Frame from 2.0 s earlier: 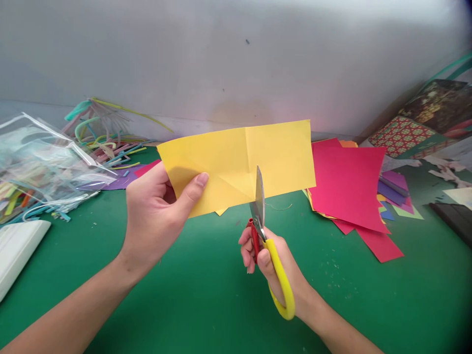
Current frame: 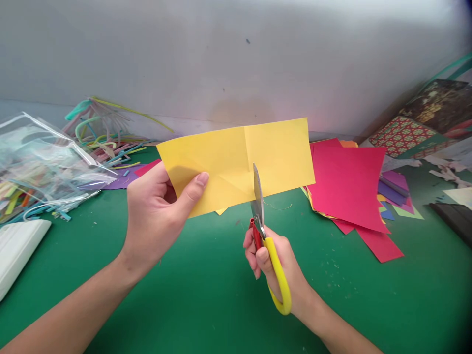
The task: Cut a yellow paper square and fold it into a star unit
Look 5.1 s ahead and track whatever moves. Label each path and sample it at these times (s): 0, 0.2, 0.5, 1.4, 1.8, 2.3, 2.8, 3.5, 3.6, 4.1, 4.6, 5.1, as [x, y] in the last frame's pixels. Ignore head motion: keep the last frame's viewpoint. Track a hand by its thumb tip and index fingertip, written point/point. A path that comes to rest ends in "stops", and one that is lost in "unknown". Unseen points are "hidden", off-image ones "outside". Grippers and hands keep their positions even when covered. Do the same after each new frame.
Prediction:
scissors with red and yellow handles: [262, 234] [262, 234] [262, 234] [262, 233] [262, 233] [262, 233] [263, 232] [263, 232] [263, 232] [266, 230] [270, 230] [271, 230]
creased yellow paper sheet: [239, 164] [239, 164] [239, 163] [239, 163] [239, 163] [237, 164] [210, 169] [210, 169] [209, 170] [222, 180] [230, 189] [232, 192]
left hand: [207, 178]/[205, 167] [208, 178]/[204, 171] [206, 178]/[204, 171] [206, 177]/[203, 172] [207, 177]/[204, 169] [208, 177]/[204, 168] [208, 176]/[204, 167] [207, 176]/[205, 166] [207, 176]/[204, 165] [218, 186]/[216, 174] [226, 194]/[227, 184] [226, 197]/[228, 185]
right hand: [260, 249]/[247, 250] [259, 250]/[247, 251] [258, 249]/[248, 252] [255, 249]/[251, 252] [255, 248]/[251, 253] [253, 247]/[252, 254] [251, 246]/[256, 256] [248, 248]/[256, 258] [255, 247]/[254, 257] [272, 245]/[246, 252] [277, 240]/[246, 249] [280, 238]/[242, 246]

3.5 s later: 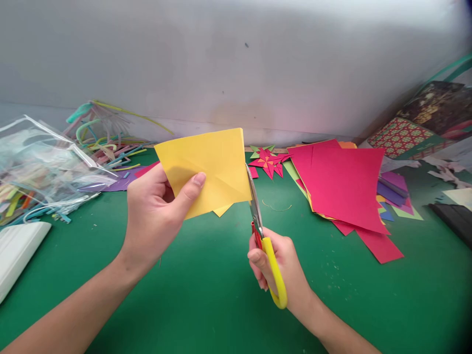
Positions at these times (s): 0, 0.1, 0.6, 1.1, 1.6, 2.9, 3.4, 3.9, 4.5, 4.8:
creased yellow paper sheet: [209, 170] [208, 171] [220, 181] [229, 190] [231, 193] [241, 199] [233, 205] [237, 202] [236, 198] [235, 198]
left hand: [206, 177]/[204, 167] [206, 177]/[203, 167] [217, 187]/[214, 176] [225, 195]/[225, 185] [224, 198]/[227, 186] unknown
right hand: [246, 249]/[255, 259] [253, 248]/[253, 258] [270, 245]/[245, 253] [276, 241]/[245, 250] [278, 239]/[241, 247] [277, 248]/[243, 255] [281, 245]/[239, 269] [279, 238]/[242, 262] [278, 232]/[244, 255] [278, 231]/[245, 254]

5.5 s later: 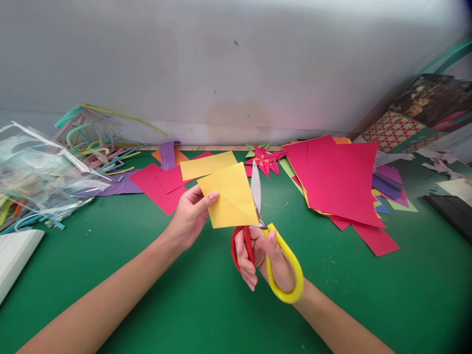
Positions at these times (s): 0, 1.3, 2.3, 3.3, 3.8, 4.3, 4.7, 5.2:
scissors with red and yellow handles: [263, 227] [262, 226] [261, 224] [261, 223] [294, 194] [277, 196] stops
creased yellow paper sheet: [229, 197] [230, 196] [230, 196] [229, 198] [230, 198] [240, 210] [243, 217] [245, 218]
left hand: [217, 193]/[221, 184] [217, 191]/[220, 184] [217, 191]/[219, 183] [218, 194]/[221, 186] [215, 193]/[220, 184] [231, 205]/[233, 196] [238, 211]/[237, 205] [239, 210]/[235, 212]
right hand: [269, 228]/[242, 253] [268, 226]/[244, 252] [266, 225]/[246, 254] [268, 222]/[248, 252] [279, 199]/[281, 213] [279, 199]/[274, 195] [263, 207]/[259, 206] [263, 208]/[260, 208]

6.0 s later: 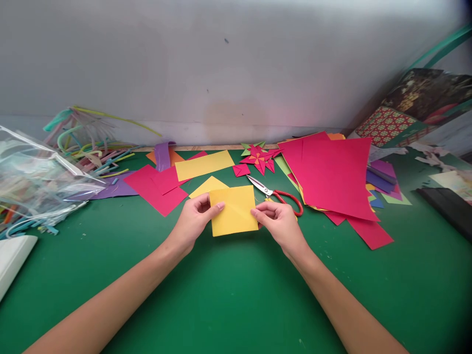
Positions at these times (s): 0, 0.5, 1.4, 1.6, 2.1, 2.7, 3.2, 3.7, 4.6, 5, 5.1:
scissors with red and yellow handles: [272, 194] [272, 194] [272, 194] [272, 194] [268, 194] [284, 192] stops
creased yellow paper sheet: [234, 210] [234, 211] [233, 210] [233, 209] [228, 208] [245, 201] [255, 194] [254, 194] [256, 194] [260, 189] [248, 186]
yellow paper square: [208, 187] [208, 187] [208, 187] [208, 187] [208, 187] [208, 187] [213, 192] [207, 179] [213, 187] [196, 166] [180, 156]
left hand: [226, 204]/[227, 197] [227, 204]/[227, 196] [227, 205]/[225, 202] [227, 205]/[225, 203] [222, 203]/[221, 201] [214, 198]/[218, 199] [213, 202]/[213, 182] [205, 193]/[205, 175] [206, 191]/[201, 176] [196, 176]/[188, 164] [189, 171]/[178, 158]
right hand: [250, 211]/[251, 214] [250, 211]/[252, 215] [250, 211]/[251, 214] [251, 210]/[250, 214] [273, 199]/[273, 189] [260, 201]/[259, 205] [268, 195]/[268, 202] [268, 196]/[267, 201] [270, 195]/[269, 195] [270, 191]/[270, 188] [266, 192]/[268, 182]

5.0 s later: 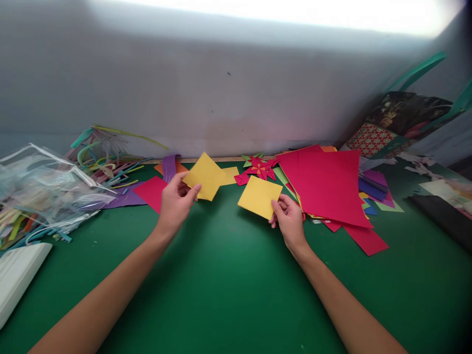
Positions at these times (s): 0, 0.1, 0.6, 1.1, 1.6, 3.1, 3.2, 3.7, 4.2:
scissors with red and yellow handles: [285, 199] [285, 199] [285, 199] [285, 199] [285, 199] [285, 199] [285, 199] [277, 199] [274, 194]
creased yellow paper sheet: [260, 198] [250, 194] [238, 188] stops
yellow paper square: [205, 177] [195, 170] [251, 208] [249, 216] [246, 223] [242, 211] [243, 211] [225, 195] [214, 186]
left hand: [203, 186]/[196, 175] [199, 181]/[189, 171] [235, 213]/[230, 202] [236, 217]/[232, 221] [233, 214]/[232, 219] [235, 217]/[236, 216] [235, 218]/[237, 219] [223, 208]/[222, 209] [214, 199]/[215, 200]
right hand: [270, 200]/[269, 196] [266, 200]/[267, 191] [257, 212]/[253, 205] [260, 209]/[254, 204] [257, 212]/[250, 210] [257, 210]/[256, 218] [261, 208]/[258, 216] [282, 208]/[284, 209] [269, 206]/[269, 202]

